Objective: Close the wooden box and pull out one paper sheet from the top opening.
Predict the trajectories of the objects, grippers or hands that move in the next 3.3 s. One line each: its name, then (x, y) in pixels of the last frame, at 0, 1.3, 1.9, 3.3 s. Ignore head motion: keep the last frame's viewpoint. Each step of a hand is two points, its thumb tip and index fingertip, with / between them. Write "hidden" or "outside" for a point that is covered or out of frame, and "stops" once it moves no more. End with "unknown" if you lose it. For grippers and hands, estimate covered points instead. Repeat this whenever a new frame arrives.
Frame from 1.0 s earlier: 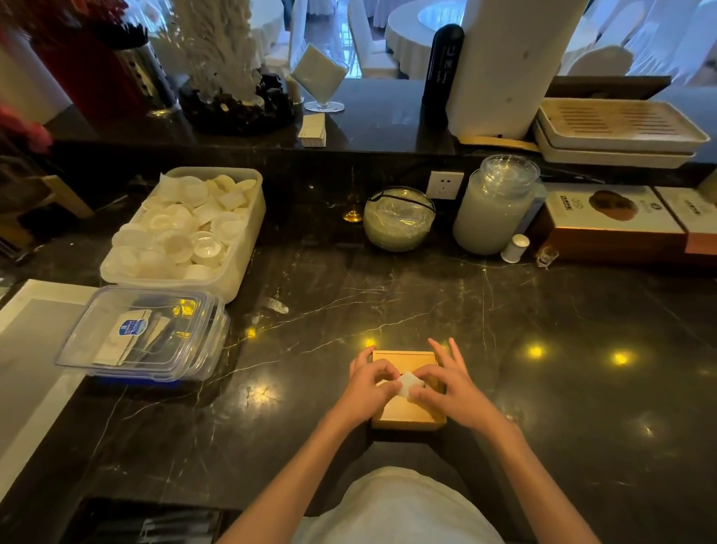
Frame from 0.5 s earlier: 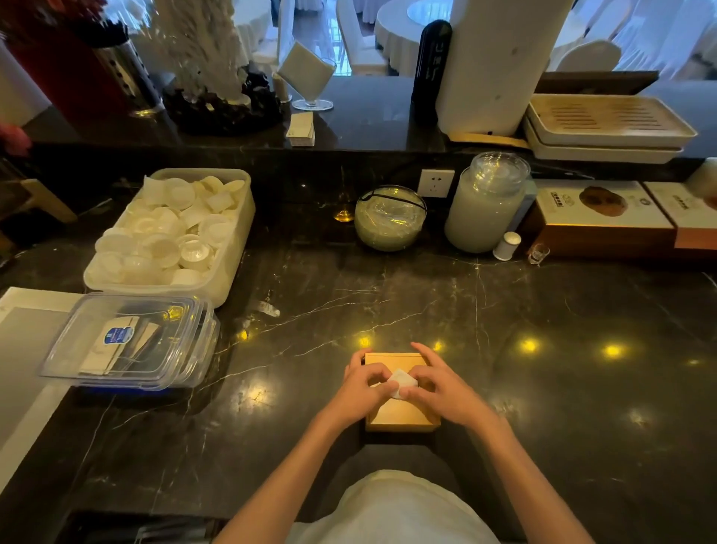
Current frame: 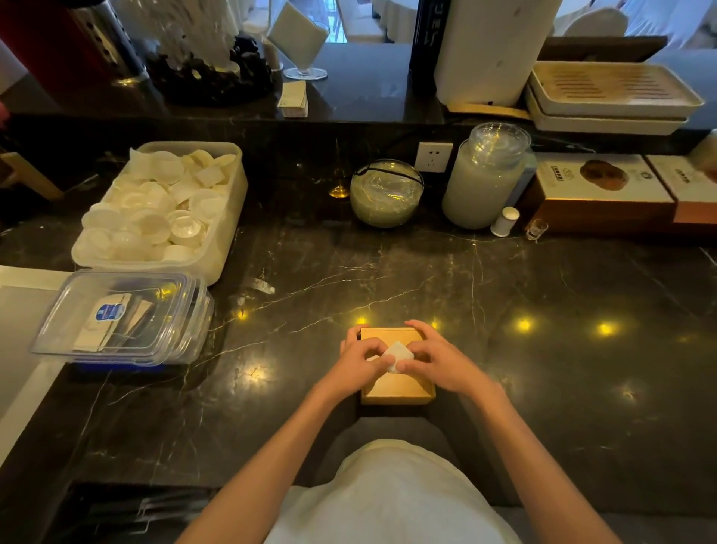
square wooden tissue box: (397, 367) (397, 367) (397, 367) (298, 229)
white paper tissue: (398, 356) (395, 357) (395, 358) (297, 220)
left hand: (395, 357)/(393, 360) (391, 344)/(394, 353) (392, 342)/(394, 353) (275, 213)/(280, 206)
right hand: (396, 366)/(403, 371) (398, 346)/(398, 363) (399, 344)/(397, 361) (319, 207)/(327, 194)

